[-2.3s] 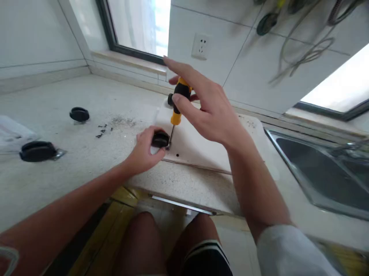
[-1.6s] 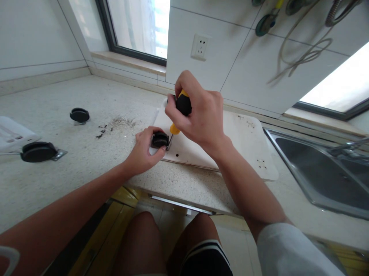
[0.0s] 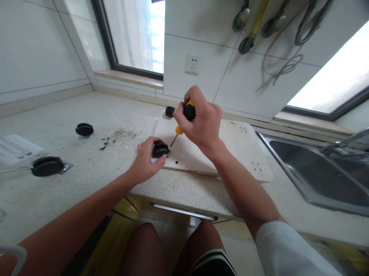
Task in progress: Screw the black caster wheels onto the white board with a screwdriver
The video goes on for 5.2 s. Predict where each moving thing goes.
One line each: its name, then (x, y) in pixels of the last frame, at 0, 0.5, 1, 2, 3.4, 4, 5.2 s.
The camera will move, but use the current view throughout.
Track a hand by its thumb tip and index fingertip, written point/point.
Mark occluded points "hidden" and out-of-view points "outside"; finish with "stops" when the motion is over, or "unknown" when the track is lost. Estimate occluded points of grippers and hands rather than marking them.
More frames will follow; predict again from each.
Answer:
yellow and black screwdriver: (184, 121) (267, 128) (279, 157) (283, 165) (286, 168) (280, 167) (279, 168)
white board: (210, 148) (210, 148) (219, 148) (221, 152) (211, 165) stops
black caster wheel: (48, 166) (48, 166) (48, 166) (48, 166) hidden (241, 135) (245, 137)
black caster wheel: (160, 150) (161, 150) (159, 150) (158, 148) (142, 163) stops
left hand: (163, 154)/(162, 144) (167, 153)/(165, 142) (167, 152)/(161, 141) (167, 152)/(155, 138) unknown
right hand: (180, 107)/(180, 107) (280, 126)/(288, 137) (284, 156)/(281, 152) (281, 158)/(275, 155) (279, 161)/(276, 159) (275, 161)/(273, 159) (272, 160)/(272, 159)

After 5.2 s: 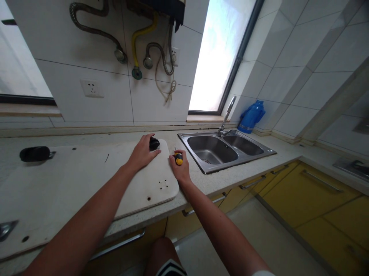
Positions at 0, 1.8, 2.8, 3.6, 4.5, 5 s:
yellow and black screwdriver: (178, 158) (194, 174) outside outside (198, 237) (180, 126)
small dark screw: hidden hidden hidden (128, 253) (151, 187) (160, 116)
left hand: (159, 149)/(155, 134) outside unknown
right hand: (171, 155)/(175, 153) (185, 174)/(191, 168) outside outside (207, 256)/(195, 234) (178, 121)/(179, 123)

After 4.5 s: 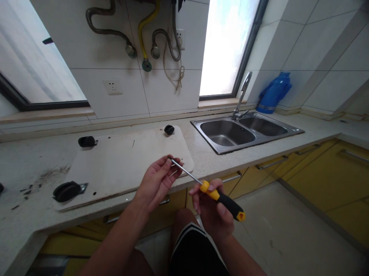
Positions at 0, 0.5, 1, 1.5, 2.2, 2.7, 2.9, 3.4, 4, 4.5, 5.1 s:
yellow and black screwdriver: (211, 193) (191, 110) (181, 97) (170, 100) (167, 103) (172, 104) stops
small dark screw: (171, 159) (172, 103) (174, 117) (174, 130) (173, 132) hidden hidden hidden hidden hidden hidden
left hand: (173, 159)/(171, 157) (161, 117)/(157, 113) (170, 135)/(168, 128) stops
right hand: (219, 204)/(209, 192) (189, 105)/(190, 108) (171, 90)/(178, 102) (160, 93)/(167, 102) (158, 99)/(165, 106) (164, 105)/(164, 89) (170, 101)/(166, 89) (166, 100)/(163, 89) (164, 102)/(165, 91) (166, 97)/(163, 88) (166, 98)/(162, 89)

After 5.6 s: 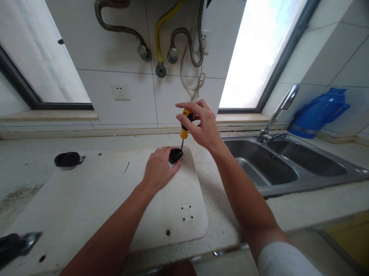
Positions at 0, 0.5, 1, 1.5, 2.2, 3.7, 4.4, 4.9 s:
yellow and black screwdriver: (185, 126) (184, 126) (183, 126) (184, 127) (185, 127) (208, 168) (226, 220) outside
left hand: (178, 159)/(177, 151) (178, 159)/(177, 151) (178, 159)/(177, 151) (178, 159)/(177, 151) (178, 159)/(176, 151) outside outside outside
right hand: (179, 115)/(176, 103) (180, 115)/(175, 104) (178, 118)/(174, 104) (181, 117)/(174, 103) (176, 122)/(174, 101) (202, 169)/(211, 166) (213, 233)/(228, 216) outside

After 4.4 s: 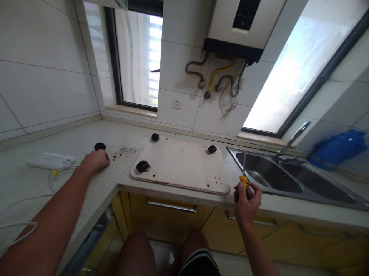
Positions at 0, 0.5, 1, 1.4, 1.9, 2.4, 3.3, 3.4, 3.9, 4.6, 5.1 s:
yellow and black screwdriver: (244, 181) (219, 215) (197, 215) (196, 217) (199, 219) (209, 215) (245, 136) (238, 134) (231, 135) (229, 137) (232, 138)
small dark screw: hidden hidden (159, 139) (177, 166) (180, 172) (192, 178) (234, 150) (227, 148) (222, 150) hidden hidden
left hand: (111, 165)/(106, 163) (111, 161)/(106, 161) (159, 140)/(157, 134) (178, 164)/(178, 153) (182, 170)/(181, 162) (194, 175)/(193, 167) (214, 151)/(214, 145) stops
right hand: (238, 181)/(245, 184) (216, 221)/(222, 214) (195, 224)/(200, 212) (193, 224)/(197, 214) (196, 226)/(201, 220) (215, 220)/(218, 223) (241, 130)/(247, 130) (236, 127)/(241, 127) (228, 129)/(231, 129) (225, 133)/(228, 132) (228, 133)/(232, 133)

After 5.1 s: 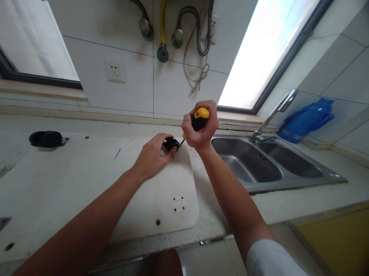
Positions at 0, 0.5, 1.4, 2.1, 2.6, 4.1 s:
yellow and black screwdriver: (195, 124) (195, 122) (191, 122) (190, 125) (188, 125) (185, 121)
left hand: (174, 148)/(174, 139) (174, 147)/(174, 139) (174, 147)/(174, 139) (171, 147)/(175, 138) (168, 146)/(178, 136) (166, 145)/(176, 136)
right hand: (187, 115)/(193, 115) (188, 113)/(194, 110) (184, 111)/(187, 102) (189, 109)/(182, 101) (183, 114)/(178, 104) (183, 113)/(181, 87)

